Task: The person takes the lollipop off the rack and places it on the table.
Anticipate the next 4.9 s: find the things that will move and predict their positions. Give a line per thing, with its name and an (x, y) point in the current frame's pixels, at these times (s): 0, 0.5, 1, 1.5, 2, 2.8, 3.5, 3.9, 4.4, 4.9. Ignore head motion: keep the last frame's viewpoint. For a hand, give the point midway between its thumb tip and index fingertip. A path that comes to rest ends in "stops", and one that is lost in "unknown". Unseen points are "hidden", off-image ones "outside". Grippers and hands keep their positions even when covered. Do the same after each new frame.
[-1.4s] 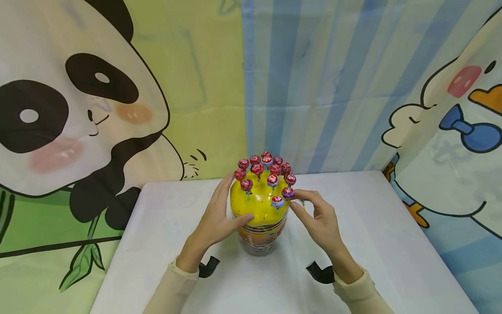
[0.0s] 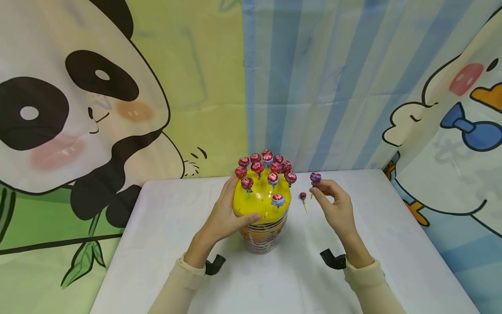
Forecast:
purple lollipop: (315, 180) (316, 191) (311, 195) stops
red lollipop: (291, 179) (291, 179) (291, 179) (291, 179) (291, 179) (291, 179) (291, 179) (291, 179) (306, 167) (320, 176)
right hand: (311, 189) (316, 198) (313, 203) (312, 204) (313, 203) (301, 187) (288, 186) (289, 186) (303, 177) (319, 184)

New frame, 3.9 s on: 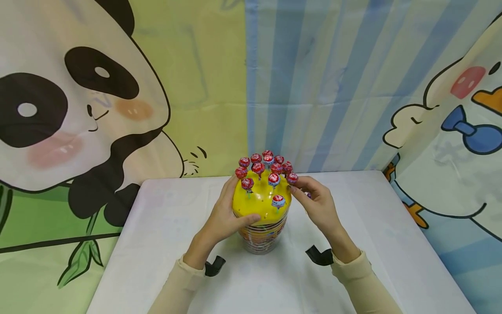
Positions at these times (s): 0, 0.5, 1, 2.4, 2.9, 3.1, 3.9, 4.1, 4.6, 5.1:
red lollipop: (292, 180) (308, 168) (321, 177) (316, 196) stops
blue and red lollipop: (278, 201) (278, 201) (278, 201) (278, 201) (278, 201) (278, 201) (278, 201) (278, 202) (278, 202) (285, 189)
right hand: (289, 187) (303, 178) (319, 185) (318, 203) (317, 194) (313, 187) (283, 208) (280, 210) (278, 210) (283, 199)

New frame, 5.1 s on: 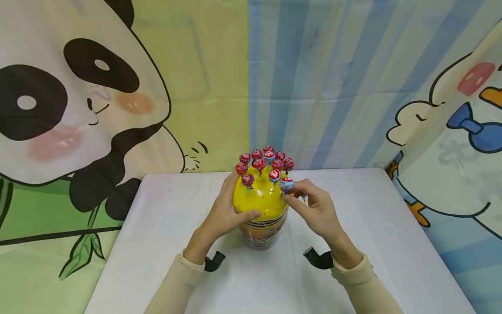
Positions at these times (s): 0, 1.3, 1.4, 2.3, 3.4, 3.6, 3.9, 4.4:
blue and red lollipop: (286, 186) (327, 191) stops
right hand: (284, 196) (327, 198) (327, 199) (329, 198) (290, 175) (287, 175) (286, 175) (291, 170)

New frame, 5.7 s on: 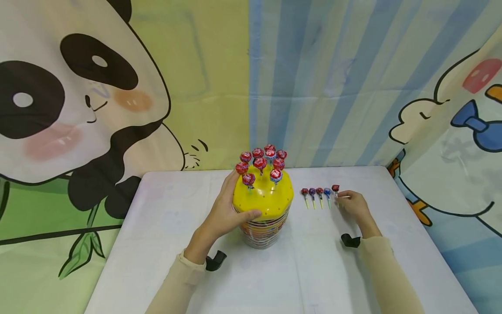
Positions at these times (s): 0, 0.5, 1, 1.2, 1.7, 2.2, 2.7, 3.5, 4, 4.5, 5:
blue and red lollipop: (275, 175) (275, 175) (275, 175) (275, 175) (275, 175) (275, 175) (276, 176) (279, 173) (310, 162) (345, 163) (346, 183)
right hand: (336, 197) (336, 201) (337, 200) (338, 199) (323, 181) (289, 184) (278, 187) (278, 184) (306, 175) (342, 172) (347, 190)

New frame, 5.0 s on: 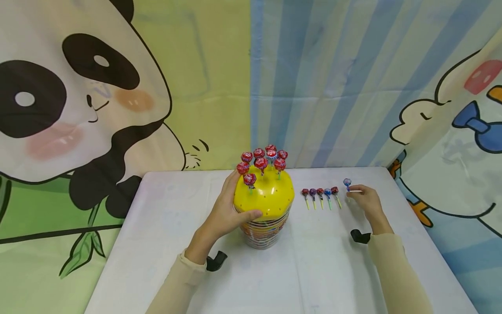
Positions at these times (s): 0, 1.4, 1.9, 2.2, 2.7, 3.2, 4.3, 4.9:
red lollipop: (280, 165) (280, 165) (280, 165) (280, 165) (279, 165) (279, 165) (349, 162) (352, 187)
right hand: (347, 191) (345, 196) (326, 176) (301, 173) (281, 175) (278, 175) (345, 170) (352, 195)

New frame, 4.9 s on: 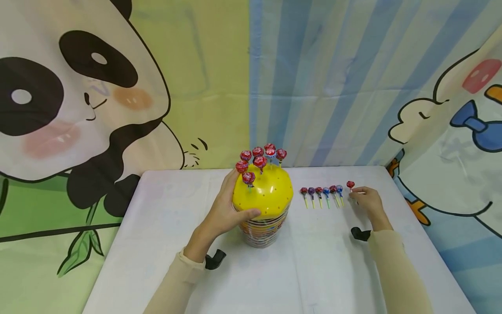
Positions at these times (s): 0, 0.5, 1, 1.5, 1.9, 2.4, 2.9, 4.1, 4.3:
red lollipop: (281, 155) (281, 155) (281, 155) (281, 155) (281, 155) (281, 154) (287, 142) (360, 187) (357, 191)
right hand: (351, 194) (348, 198) (347, 189) (311, 165) (284, 162) (278, 165) (284, 156) (359, 195) (359, 199)

